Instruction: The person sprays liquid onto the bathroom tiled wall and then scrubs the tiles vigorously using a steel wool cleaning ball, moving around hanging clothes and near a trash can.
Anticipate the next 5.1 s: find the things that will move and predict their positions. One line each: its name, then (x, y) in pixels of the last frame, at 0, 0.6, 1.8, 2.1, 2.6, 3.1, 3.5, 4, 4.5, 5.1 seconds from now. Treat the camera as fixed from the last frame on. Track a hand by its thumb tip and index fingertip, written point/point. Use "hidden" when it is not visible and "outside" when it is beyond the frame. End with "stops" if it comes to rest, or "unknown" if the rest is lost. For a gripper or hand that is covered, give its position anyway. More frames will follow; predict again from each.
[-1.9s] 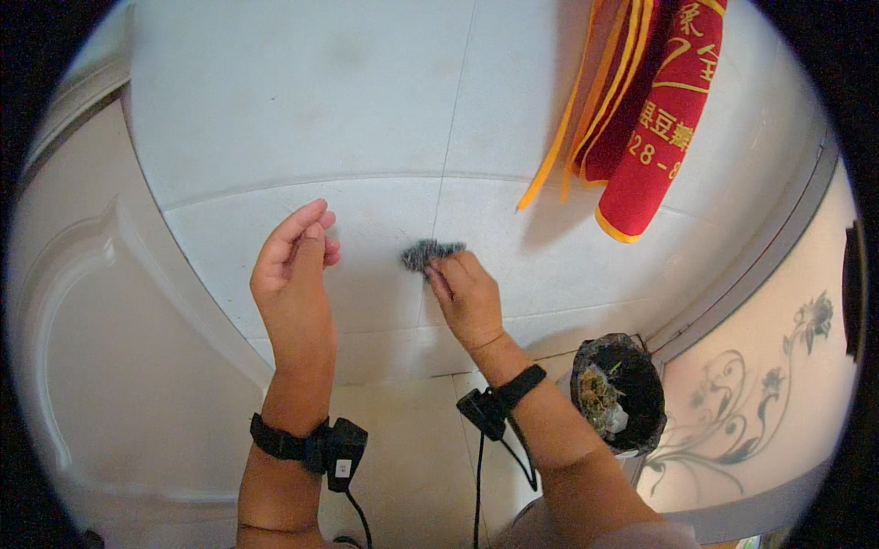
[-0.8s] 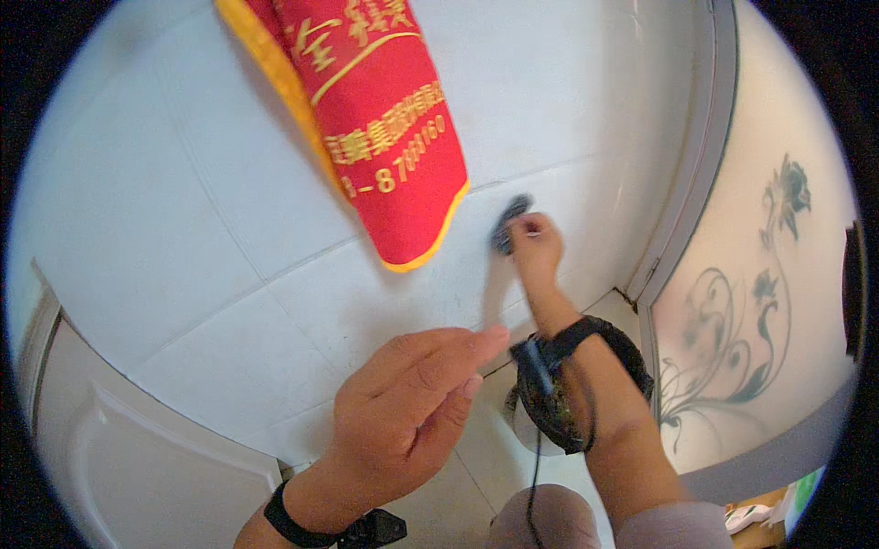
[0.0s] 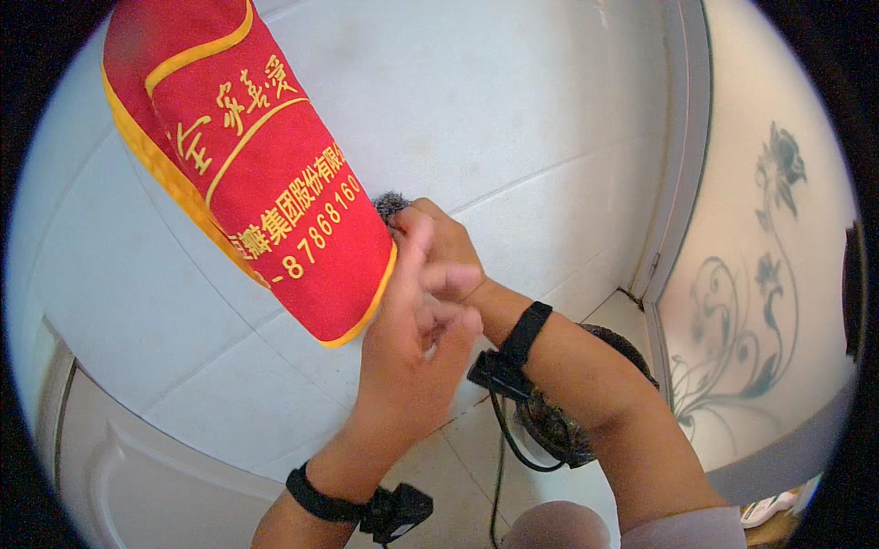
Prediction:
steel wool scrubber: (390, 209) (432, 209) (429, 234) (428, 240) (417, 226) (405, 211) (367, 114) (368, 115) (321, 212) (389, 228)
red apron with yellow trim: (247, 158) (181, 201) (399, 157) (399, 157) (399, 157) (124, 176) (158, 205) (177, 207) (186, 222) (273, 170)
left hand: (471, 318)/(442, 251) (259, 296)/(177, 283) (291, 359)/(212, 346) (307, 360)/(234, 334) (580, 200)/(549, 118) (283, 157)/(200, 155) (256, 195)/(188, 181) (257, 206)/(205, 189) (268, 202)/(215, 178) (336, 203)/(315, 175)
right hand: (423, 223)/(421, 215) (452, 214)/(452, 208) (485, 204)/(482, 197) (448, 214)/(459, 199) (531, 231)/(537, 222) (424, 227)/(421, 218) (364, 166)/(361, 160) (392, 116)/(391, 110) (343, 234)/(337, 229) (389, 236)/(393, 234)

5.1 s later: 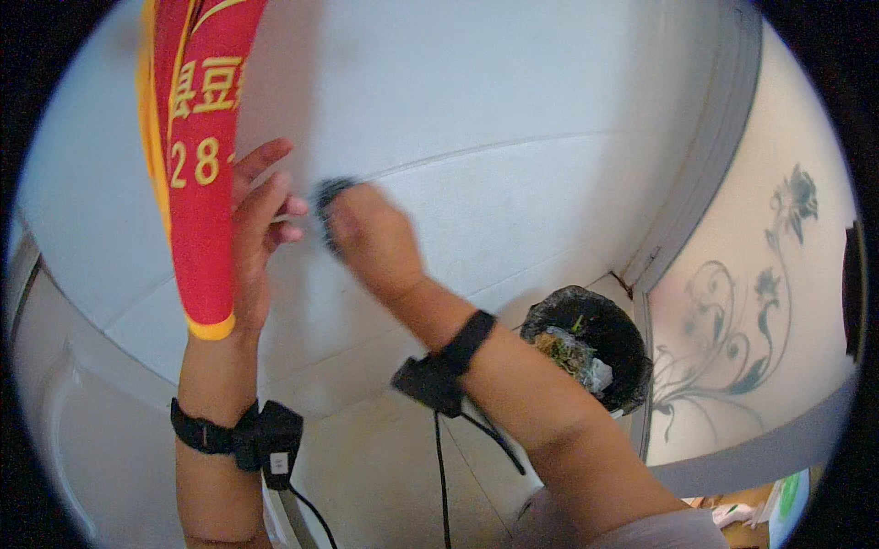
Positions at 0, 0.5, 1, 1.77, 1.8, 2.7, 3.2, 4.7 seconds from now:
steel wool scrubber: (334, 206) (555, 169) (532, 189) (602, 196) (602, 202) (610, 153) (494, 204) (486, 253)
red apron with yellow trim: (199, 137) (178, 138) (292, 87) (314, 129) stops
left hand: (265, 182)/(244, 144) (249, 201)/(222, 157) (392, 255)/(369, 193) (419, 351)/(399, 296) (415, 352)/(394, 298) (433, 354)/(412, 300) (411, 363)/(389, 306) (289, 335)/(264, 301)
right hand: (332, 216)/(337, 214) (544, 163)/(540, 166) (555, 183)/(554, 182) (604, 203)/(604, 197) (600, 208)/(600, 202) (598, 161)/(603, 147) (505, 221)/(503, 200) (480, 257)/(482, 252)

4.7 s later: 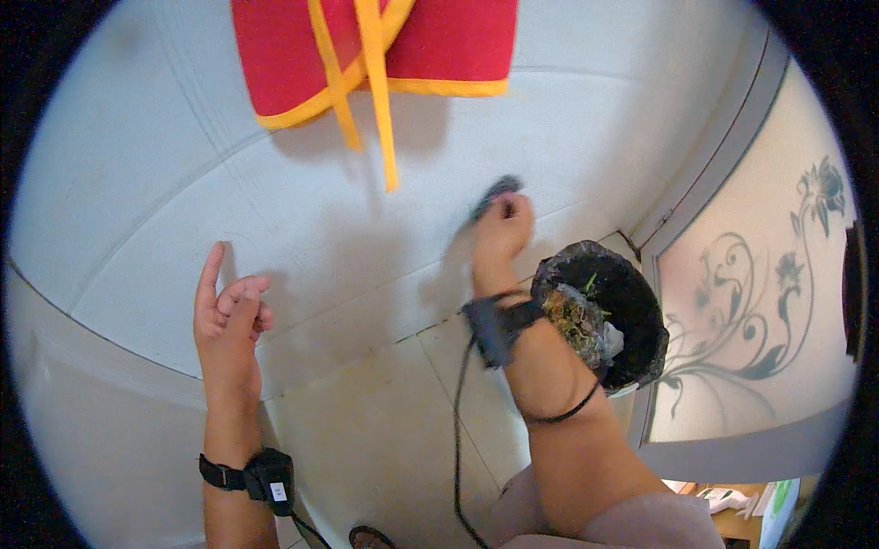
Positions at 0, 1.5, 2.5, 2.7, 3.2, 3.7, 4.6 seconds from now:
steel wool scrubber: (496, 196) (476, 185) (542, 227) (531, 225) (528, 214) (511, 256) (520, 279)
trash can with black liner: (599, 318) (631, 288) (636, 271) stops
left hand: (248, 294)/(220, 251) (571, 302)/(537, 284) (386, 405)/(379, 365) (364, 416)/(357, 379) (381, 414)/(380, 378) (374, 436)/(375, 404) (430, 425)/(426, 405)
right hand: (488, 200)/(491, 194) (475, 183)/(489, 177) (532, 231)/(539, 222) (522, 229)/(534, 222) (533, 216)/(544, 211) (500, 258)/(506, 253) (517, 280)/(519, 276)

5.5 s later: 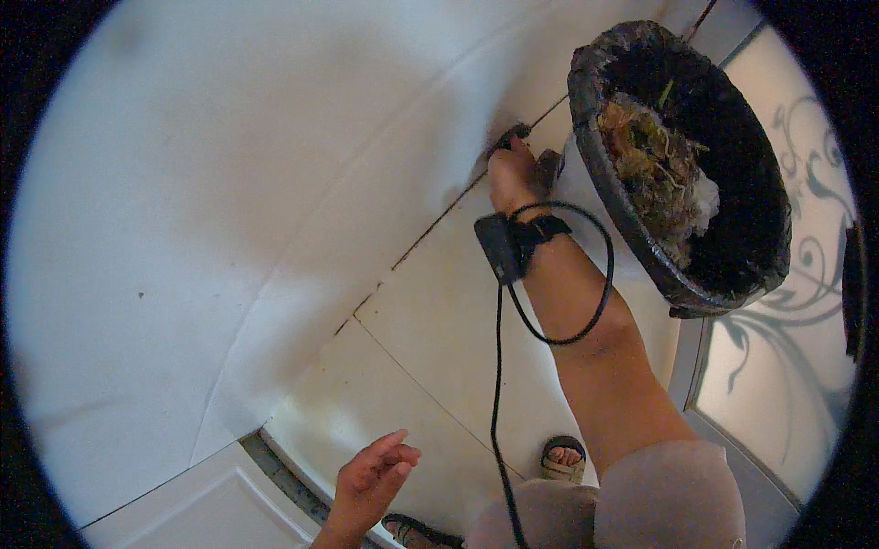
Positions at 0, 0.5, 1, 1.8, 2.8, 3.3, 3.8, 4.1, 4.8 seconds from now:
steel wool scrubber: (510, 140) (440, 95) (323, 107) outside outside (69, 344) (147, 414) (59, 463) hidden
left hand: (408, 468)/(403, 433) (409, 471)/(405, 436) (378, 498)/(374, 465) (255, 500)/(246, 478) (254, 535)/(246, 514) (265, 531)/(259, 513) (256, 528)/(251, 507) (229, 514)/(222, 495) (185, 509)/(190, 503)
right hand: (503, 149)/(502, 133) (417, 142)/(414, 108) (343, 152)/(339, 127) outside (239, 1)/outside (92, 338)/(69, 334) (173, 419)/(150, 422) (92, 468)/(73, 478) unknown

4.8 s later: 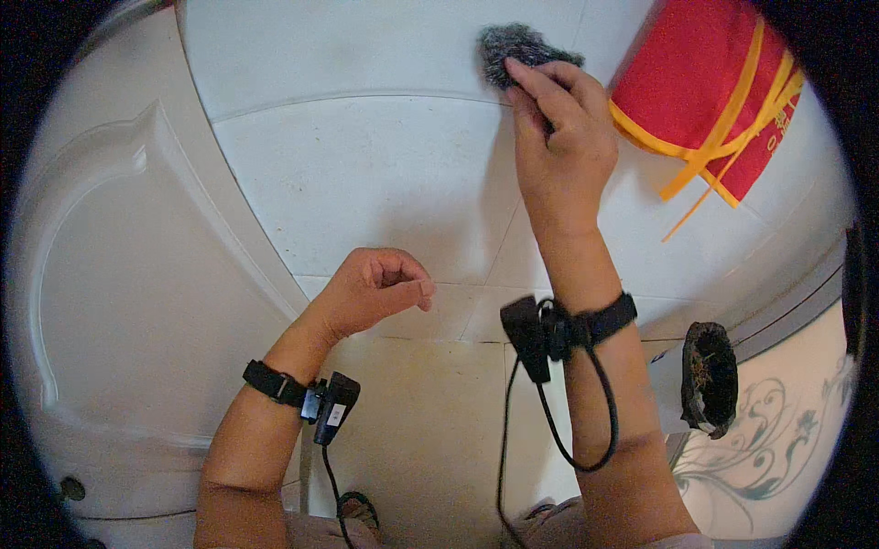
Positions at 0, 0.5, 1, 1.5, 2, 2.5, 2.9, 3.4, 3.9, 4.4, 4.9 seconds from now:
steel wool scrubber: (522, 58) (429, 147) (427, 274) (395, 286) (334, 72) outside (370, 257) (476, 260) (539, 266) (518, 267) (557, 267)
left hand: (426, 285)/(424, 288) (363, 221)/(388, 230) (269, 171)/(313, 168) (207, 167)/(244, 152) (166, 166)/(212, 140) (195, 156)/(242, 135) (176, 172)/(214, 142) (421, 219)/(448, 215) (504, 247)/(517, 241) (524, 286)/(529, 239) (545, 290)/(547, 244)
right hand: (510, 117)/(502, 89) (449, 192)/(437, 173) (432, 287)/(431, 278) (397, 295)/(396, 289) (369, 117)/(357, 102) (347, 28)/(320, 6) (387, 274)/(374, 268) (509, 257)/(471, 234) (559, 257)/(532, 241) (545, 259)/(533, 236) (563, 264)/(569, 207)

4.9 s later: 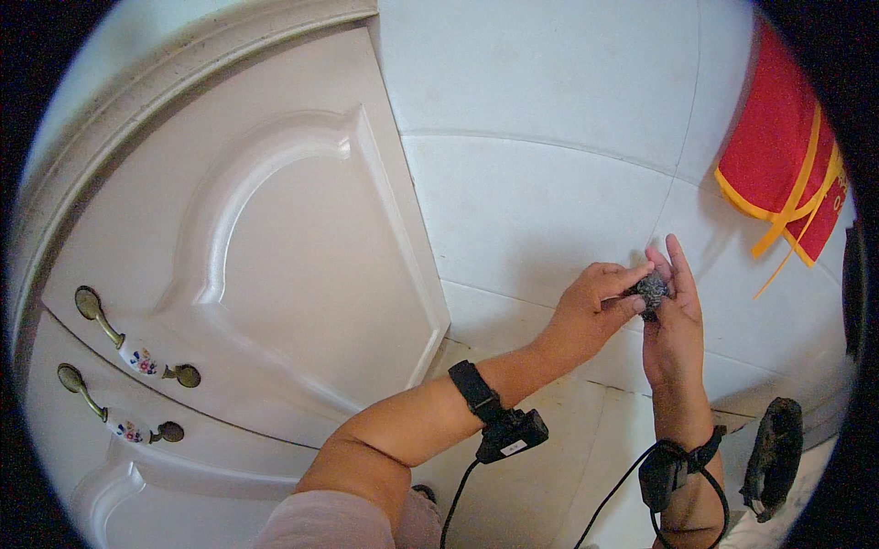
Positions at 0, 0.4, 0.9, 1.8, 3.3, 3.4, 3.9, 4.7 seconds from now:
steel wool scrubber: (650, 291) (640, 294) (608, 267) (428, 197) (566, 5) (621, 241) (516, 93) (615, 245)
left hand: (636, 309)/(644, 268) (643, 314)/(647, 274) (599, 244)/(603, 224) (416, 183)/(427, 178) (586, 91)/(588, 77) (604, 238)/(621, 234) (488, 110)/(505, 100) (595, 246)/(607, 243)
right hand: (654, 288)/(666, 240) (684, 274)/(670, 240) (628, 293)/(640, 246) (622, 302)/(616, 264) (659, 285)/(653, 268) (660, 285)/(653, 268) (660, 290)/(656, 275) (668, 286)/(662, 275)

